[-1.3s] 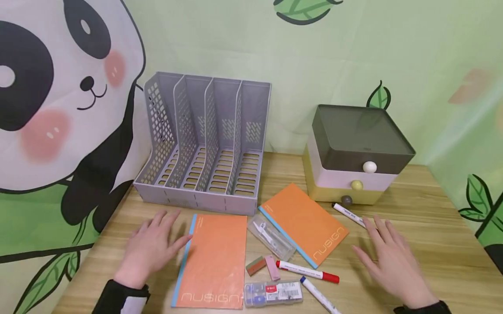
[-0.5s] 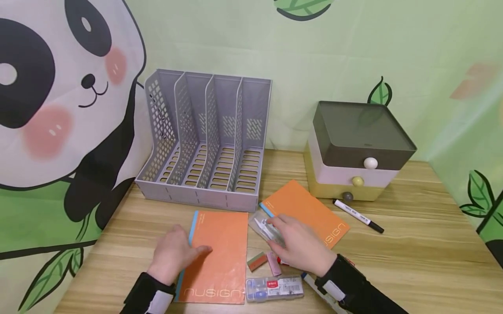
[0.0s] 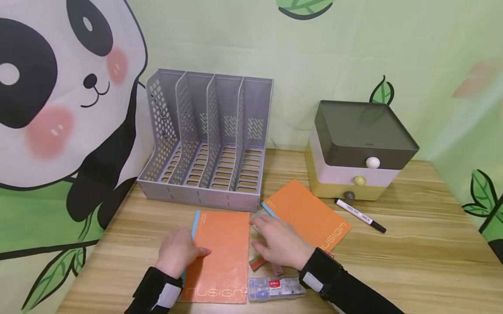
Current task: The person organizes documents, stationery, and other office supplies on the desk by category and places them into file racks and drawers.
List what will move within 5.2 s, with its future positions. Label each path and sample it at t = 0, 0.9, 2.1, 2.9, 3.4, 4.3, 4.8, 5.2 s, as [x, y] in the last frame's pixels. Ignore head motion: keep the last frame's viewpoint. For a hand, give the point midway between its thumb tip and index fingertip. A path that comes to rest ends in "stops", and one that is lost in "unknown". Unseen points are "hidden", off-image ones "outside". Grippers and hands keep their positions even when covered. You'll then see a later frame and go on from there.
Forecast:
orange notebook with blue spine: [217, 256] [215, 253] [244, 205] [228, 157] [239, 127] [258, 128] [259, 137] [259, 141]
left hand: [203, 245] [197, 237] [225, 211] [224, 183] [233, 155] [251, 147] [250, 153] [257, 159]
right hand: [248, 227] [250, 221] [264, 188] [279, 173] [282, 179] [263, 181] [256, 184] [256, 186]

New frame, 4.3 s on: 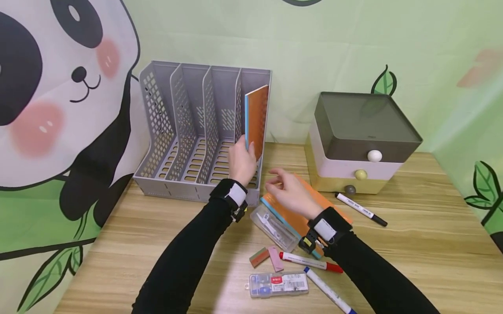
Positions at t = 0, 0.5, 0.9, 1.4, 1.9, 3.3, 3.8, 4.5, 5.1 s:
orange notebook with blue spine: [256, 122] [257, 131] [258, 136] stops
orange notebook with blue spine: [300, 217] [300, 217] [300, 217] [300, 217] [300, 217] [305, 211] [306, 214] [306, 213] [303, 185]
left hand: [249, 142] [249, 148] [255, 154] [258, 145] [255, 147] [298, 233] [298, 237] [297, 235] [290, 206]
right hand: [262, 176] [255, 180] [255, 181] [257, 182] [257, 181] [313, 197] [311, 202] [310, 199] [311, 175]

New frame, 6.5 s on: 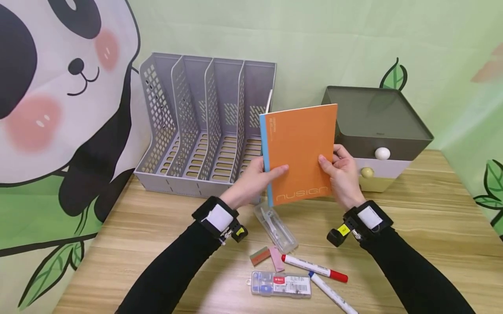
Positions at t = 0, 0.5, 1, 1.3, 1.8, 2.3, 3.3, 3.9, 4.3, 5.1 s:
orange notebook with blue spine: [299, 154] [293, 154] [271, 138] [253, 128] [210, 98] [217, 91] [259, 118] [259, 131] [261, 132] [263, 133]
left hand: [282, 164] [278, 166] [259, 152] [243, 146] [213, 125] [221, 128] [252, 140] [255, 150] stops
right hand: [312, 154] [305, 153] [299, 151] [298, 153] [294, 154] [286, 159] [283, 165] [282, 167] [282, 168] [277, 171]

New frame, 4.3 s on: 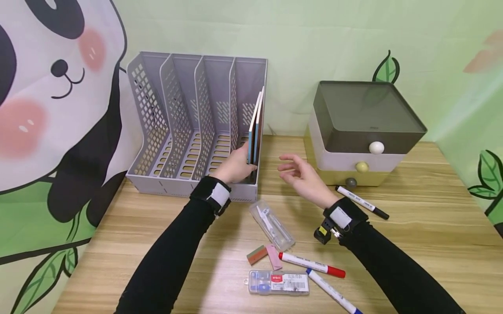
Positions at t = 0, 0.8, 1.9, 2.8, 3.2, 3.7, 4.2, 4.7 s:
left hand: [251, 152] [251, 149] [248, 149] [270, 169] [281, 183] [281, 196] [295, 185] [313, 165]
right hand: [276, 166] [272, 169] [273, 170] [294, 170] [312, 177] [309, 184] [331, 164] [361, 152]

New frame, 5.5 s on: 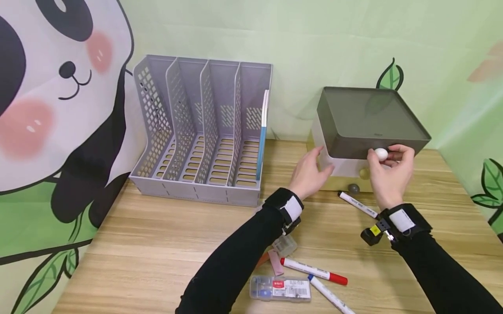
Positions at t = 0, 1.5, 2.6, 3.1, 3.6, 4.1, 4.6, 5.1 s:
dark drawer with white knob: [378, 149] [374, 149] [367, 151] [369, 155] [373, 160] [375, 164] stops
left hand: [319, 155] [317, 153] [314, 125] [313, 124] [314, 124] [314, 125] [306, 137] [300, 183]
right hand: [367, 150] [362, 152] [357, 155] [360, 161] [362, 171] [366, 177] [359, 193] [353, 203]

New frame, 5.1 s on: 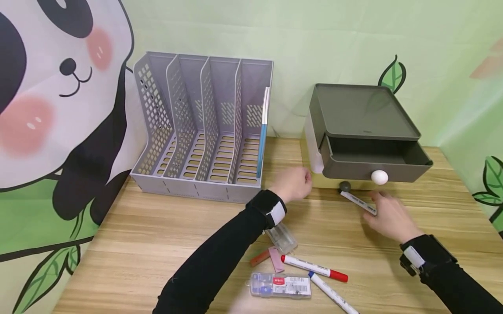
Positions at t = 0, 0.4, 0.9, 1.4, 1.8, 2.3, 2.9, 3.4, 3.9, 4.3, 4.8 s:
white marker with black cap: [364, 205] [363, 205] [359, 207] [345, 207] [338, 201] [342, 192] [348, 158] [349, 152] [355, 148] [366, 150] [369, 159]
left hand: [300, 181] [300, 188] [299, 189] [301, 183] [306, 174] [305, 153] [316, 135] [324, 122] [323, 126] [314, 145] [316, 150]
right hand: [353, 200] [352, 203] [349, 205] [336, 204] [329, 201] [333, 192] [340, 169] [339, 153] [345, 149] [352, 149] [355, 157]

